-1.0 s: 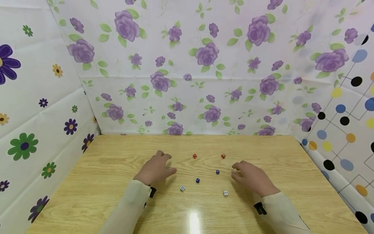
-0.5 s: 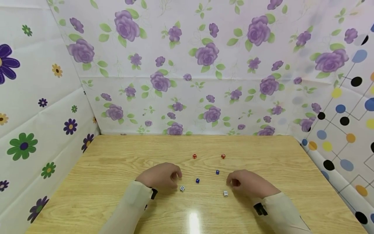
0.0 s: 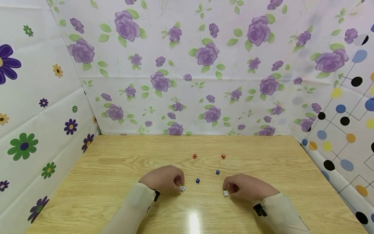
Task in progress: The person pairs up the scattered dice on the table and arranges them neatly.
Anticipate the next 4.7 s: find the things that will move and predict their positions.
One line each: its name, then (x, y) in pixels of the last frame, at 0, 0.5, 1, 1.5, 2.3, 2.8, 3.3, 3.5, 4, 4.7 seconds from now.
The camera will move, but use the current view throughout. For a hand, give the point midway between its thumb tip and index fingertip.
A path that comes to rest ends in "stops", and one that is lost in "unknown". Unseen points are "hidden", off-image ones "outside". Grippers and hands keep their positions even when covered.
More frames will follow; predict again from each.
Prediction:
white die: (182, 189) (182, 189) (183, 190) (183, 191) (185, 193) (187, 195) (189, 196) (190, 196) (190, 197) (192, 199)
left hand: (179, 186) (179, 187) (179, 187) (180, 190) (182, 191) (184, 194) (186, 196) (186, 196) stops

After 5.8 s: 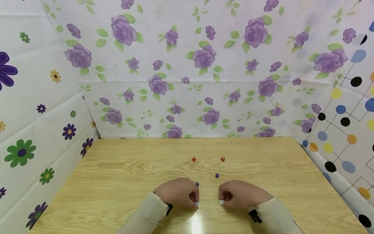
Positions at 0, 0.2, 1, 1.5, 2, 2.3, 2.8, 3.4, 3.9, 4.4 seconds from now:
white die: (197, 205) (197, 205) (199, 207) (200, 207) (202, 209) (203, 211) stops
white die: (222, 202) (222, 202) (220, 205) (220, 205) (219, 207) (219, 208) (218, 209) stops
left hand: (193, 204) (193, 204) (195, 205) (195, 206) (197, 207) (198, 209) stops
right hand: (220, 199) (220, 200) (218, 202) (218, 203) (218, 205) (218, 205) (216, 207) stops

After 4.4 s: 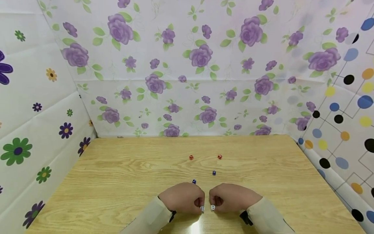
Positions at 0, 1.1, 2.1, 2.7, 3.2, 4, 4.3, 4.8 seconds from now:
left hand: (197, 206) (198, 207) (202, 207) (204, 207) (198, 204) (191, 177) stops

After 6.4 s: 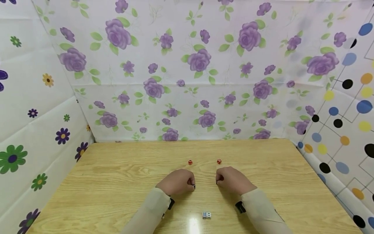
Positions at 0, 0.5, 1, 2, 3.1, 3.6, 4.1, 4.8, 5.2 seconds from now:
blue die: (217, 183) (218, 184) (218, 185) (217, 186) (215, 188) (211, 190) stops
right hand: (215, 181) (216, 182) (216, 182) (214, 185) (212, 187) (210, 188) stops

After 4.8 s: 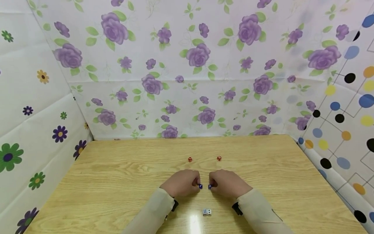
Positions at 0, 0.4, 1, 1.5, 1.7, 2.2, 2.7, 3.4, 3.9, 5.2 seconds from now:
left hand: (196, 185) (197, 186) (199, 185) (200, 185) (200, 185) (200, 185) (200, 185) (198, 186) (192, 173) (189, 164)
right hand: (208, 186) (208, 186) (208, 185) (207, 186) (207, 186) (206, 186) (206, 186) (207, 186) (210, 174) (215, 162)

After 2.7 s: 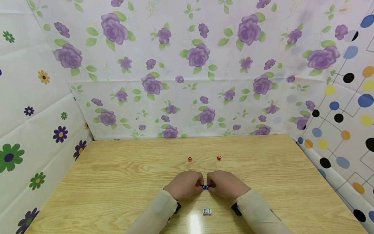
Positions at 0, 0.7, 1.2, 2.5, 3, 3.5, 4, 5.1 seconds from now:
red die: (190, 159) (190, 159) (190, 159) (189, 162) (188, 165) (189, 166) (189, 167) (192, 170)
red die: (219, 158) (219, 158) (219, 158) (219, 162) (219, 162) (218, 165) (217, 164) (216, 168)
left hand: (200, 185) (199, 186) (192, 173) (190, 164) (188, 164) (187, 167) (188, 168) (190, 169)
right hand: (207, 186) (207, 186) (210, 174) (215, 162) (216, 163) (215, 164) (212, 164) (212, 166)

